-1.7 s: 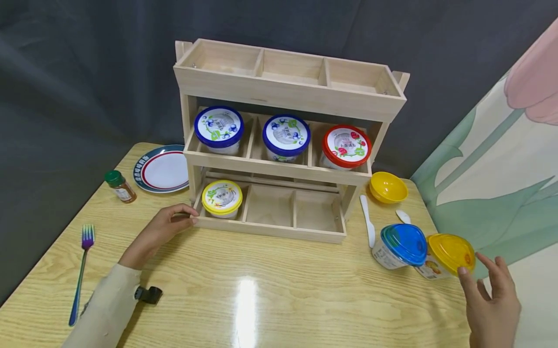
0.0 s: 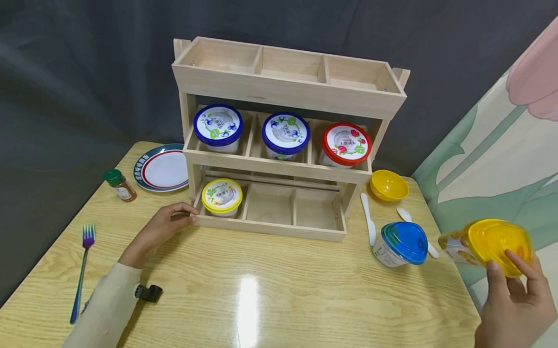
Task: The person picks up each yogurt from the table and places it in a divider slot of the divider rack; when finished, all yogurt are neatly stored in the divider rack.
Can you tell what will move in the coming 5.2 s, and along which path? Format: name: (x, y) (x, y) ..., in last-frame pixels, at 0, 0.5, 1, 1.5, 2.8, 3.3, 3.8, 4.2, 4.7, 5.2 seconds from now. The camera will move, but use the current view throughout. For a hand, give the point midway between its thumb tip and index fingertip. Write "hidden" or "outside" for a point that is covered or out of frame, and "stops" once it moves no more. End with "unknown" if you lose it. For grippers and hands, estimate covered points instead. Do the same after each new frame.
yogurt cup with yellow triangular lid: (490, 246) (458, 233) (411, 217) (367, 206) (321, 203) stops
right hand: (503, 255) (474, 248) (430, 236) (382, 224) (333, 209) (339, 206) (354, 226) (403, 233) (424, 248) (418, 248)

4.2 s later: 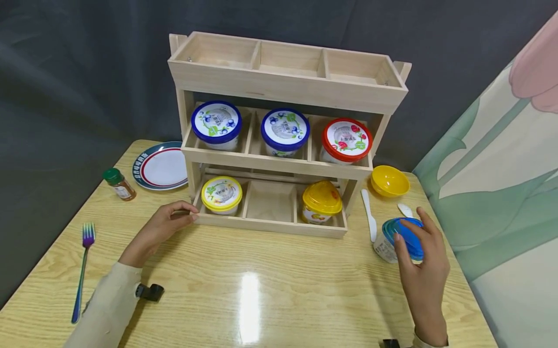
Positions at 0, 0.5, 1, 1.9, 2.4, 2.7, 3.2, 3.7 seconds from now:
yogurt cup with blue triangular lid: (400, 241) (400, 241) (402, 243) (354, 234) (311, 222) (290, 205) (273, 197) (271, 196)
right hand: (405, 230) (425, 244) (419, 244) (377, 253) (333, 242) (312, 225) (291, 211) (283, 203)

